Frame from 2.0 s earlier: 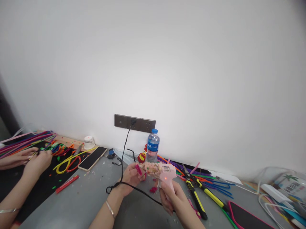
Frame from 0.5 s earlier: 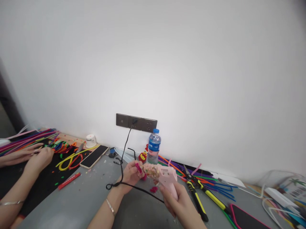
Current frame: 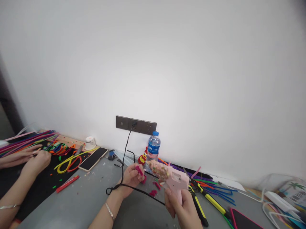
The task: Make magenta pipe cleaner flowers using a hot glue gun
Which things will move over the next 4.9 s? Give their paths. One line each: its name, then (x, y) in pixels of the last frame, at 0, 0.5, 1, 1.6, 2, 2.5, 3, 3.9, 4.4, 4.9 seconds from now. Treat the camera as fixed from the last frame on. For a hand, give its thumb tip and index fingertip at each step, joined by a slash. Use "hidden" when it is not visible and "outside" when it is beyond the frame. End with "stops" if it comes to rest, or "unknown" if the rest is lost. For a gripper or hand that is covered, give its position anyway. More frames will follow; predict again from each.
pink hot glue gun: (173, 179) (84, 189) (83, 193) (87, 193) stops
folded magenta pipe cleaner piece: (139, 171) (157, 187) (159, 185) (150, 168) (150, 169) (151, 172) (152, 173) (154, 176) stops
tiny orange pipe cleaner snippet: hidden (168, 192) (168, 192) (168, 192) (168, 190) (166, 172) (161, 168) (160, 173) (157, 175) (157, 175)
left hand: (141, 169)/(138, 175) (154, 179)/(156, 178) (158, 184)/(157, 187) (150, 169)/(146, 174) (149, 169)/(147, 173) (150, 172)/(148, 176) (151, 173)/(149, 177) (154, 176)/(151, 180) stops
right hand: (165, 187)/(168, 206) (91, 217)/(100, 196) (86, 209)/(90, 196) (172, 184)/(170, 184) (171, 193)/(170, 191) (166, 172)/(168, 177) (161, 168)/(162, 172) (159, 173)/(163, 178) (157, 174)/(160, 181) (156, 174)/(159, 181)

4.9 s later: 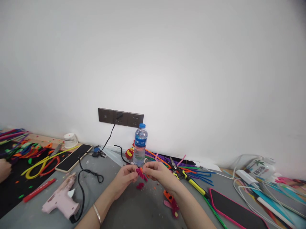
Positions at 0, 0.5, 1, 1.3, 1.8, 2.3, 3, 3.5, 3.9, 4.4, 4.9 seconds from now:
folded magenta pipe cleaner piece: (140, 172) (140, 173) (140, 172) (140, 173) (141, 173) (140, 174) (141, 175) (140, 175) (140, 174) (141, 174) (150, 191)
left hand: (139, 173)/(138, 176) (139, 173)/(138, 176) (139, 172)/(138, 175) (140, 173)/(138, 175) (140, 175)/(138, 177) (140, 174)/(139, 177) (141, 175)/(139, 178) (140, 176)/(139, 179) (140, 175)/(139, 180) (141, 175)/(139, 179) (145, 190)/(148, 194)
right hand: (141, 169)/(144, 175) (141, 170)/(144, 175) (143, 169)/(145, 173) (142, 172)/(144, 176) (144, 171)/(145, 174) (143, 172)/(144, 175) (144, 175)/(145, 178) (145, 175)/(145, 180) (143, 175)/(145, 180) (147, 172)/(147, 174) (164, 153)/(167, 160)

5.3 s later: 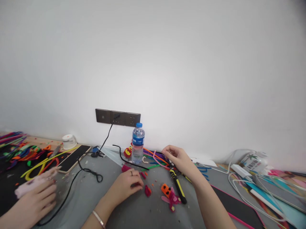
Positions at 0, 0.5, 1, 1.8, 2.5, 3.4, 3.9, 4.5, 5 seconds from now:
short magenta pipe cleaner piece: (138, 184) (139, 184) (139, 187) (136, 168) (138, 170) (138, 168) (137, 169) stops
left hand: (142, 186)/(144, 188) (137, 187)/(141, 185) (134, 189)/(140, 187) (135, 170)/(134, 164) (140, 172)/(138, 169) (137, 168)/(136, 167) (139, 169)/(139, 171) stops
right hand: (162, 150)/(164, 156) (160, 152)/(162, 158) (156, 155)/(158, 160) (146, 180)/(141, 182) (141, 172)/(140, 172) (143, 168)/(141, 167) (139, 170)/(140, 171) (140, 171)/(140, 175) (140, 171)/(140, 175)

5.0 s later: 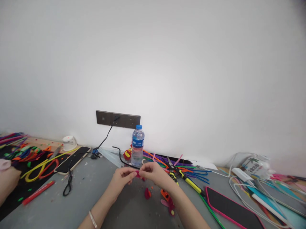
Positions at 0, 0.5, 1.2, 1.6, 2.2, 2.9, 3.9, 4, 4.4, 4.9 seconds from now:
left hand: (139, 172)/(139, 175) (140, 175)/(139, 171) (138, 173)/(135, 172) (138, 173)/(134, 170) (135, 171)/(134, 170) (136, 171)/(131, 173) (135, 169)/(133, 167) (135, 170)/(134, 168) (135, 170)/(133, 166) (137, 173)/(134, 162)
right hand: (140, 174)/(140, 177) (139, 176)/(139, 173) (139, 170)/(141, 171) (140, 172)/(141, 174) (138, 171)/(139, 174) (138, 174)/(138, 177) (140, 169)/(142, 169) stops

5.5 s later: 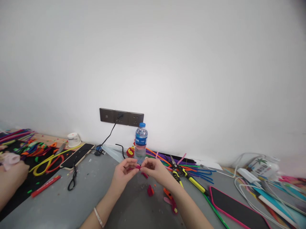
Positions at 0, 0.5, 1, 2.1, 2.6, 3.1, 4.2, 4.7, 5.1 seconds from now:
pink hot glue gun: (11, 160) (11, 160) (11, 160) (11, 160) (11, 160) (11, 160) (128, 167) (154, 166) (151, 164)
short magenta pipe cleaner piece: (139, 167) (139, 167) (140, 169) (140, 167) (139, 167) (142, 170) hidden (132, 159) (132, 159)
left hand: (138, 169)/(136, 162) (137, 167)/(135, 160) (139, 169)/(137, 160) (139, 168)/(137, 165) (140, 167)/(138, 171) (143, 170)/(142, 173) (140, 169)/(136, 174) (132, 159)/(132, 161) (131, 158)/(132, 160)
right hand: (140, 169)/(142, 170) (140, 170)/(142, 172) (142, 174)/(142, 176) (140, 170)/(141, 171) (139, 169)/(140, 171) (84, 203)/(83, 188) (124, 182)/(129, 180) (158, 164)/(147, 171) (157, 169)/(146, 176)

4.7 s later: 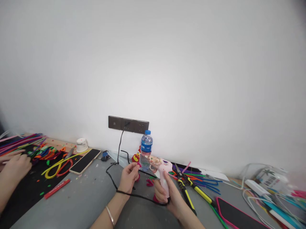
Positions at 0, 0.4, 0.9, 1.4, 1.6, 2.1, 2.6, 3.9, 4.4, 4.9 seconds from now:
pink hot glue gun: (163, 170) (161, 171) (163, 171) (160, 173) (160, 173) (160, 173) (160, 173) (135, 172) (78, 192) (83, 194)
short magenta pipe cleaner piece: (139, 165) (139, 165) (140, 166) (139, 167) (140, 167) (141, 168) (141, 168) hidden (151, 179) (142, 169)
right hand: (164, 170)/(154, 178) (163, 175)/(153, 183) (163, 178)/(163, 200) (161, 178)/(152, 187) (161, 179)/(155, 192) (161, 178)/(156, 191) (161, 178)/(159, 195) (135, 183)/(135, 180) (81, 215)/(86, 193) (147, 165)/(147, 169)

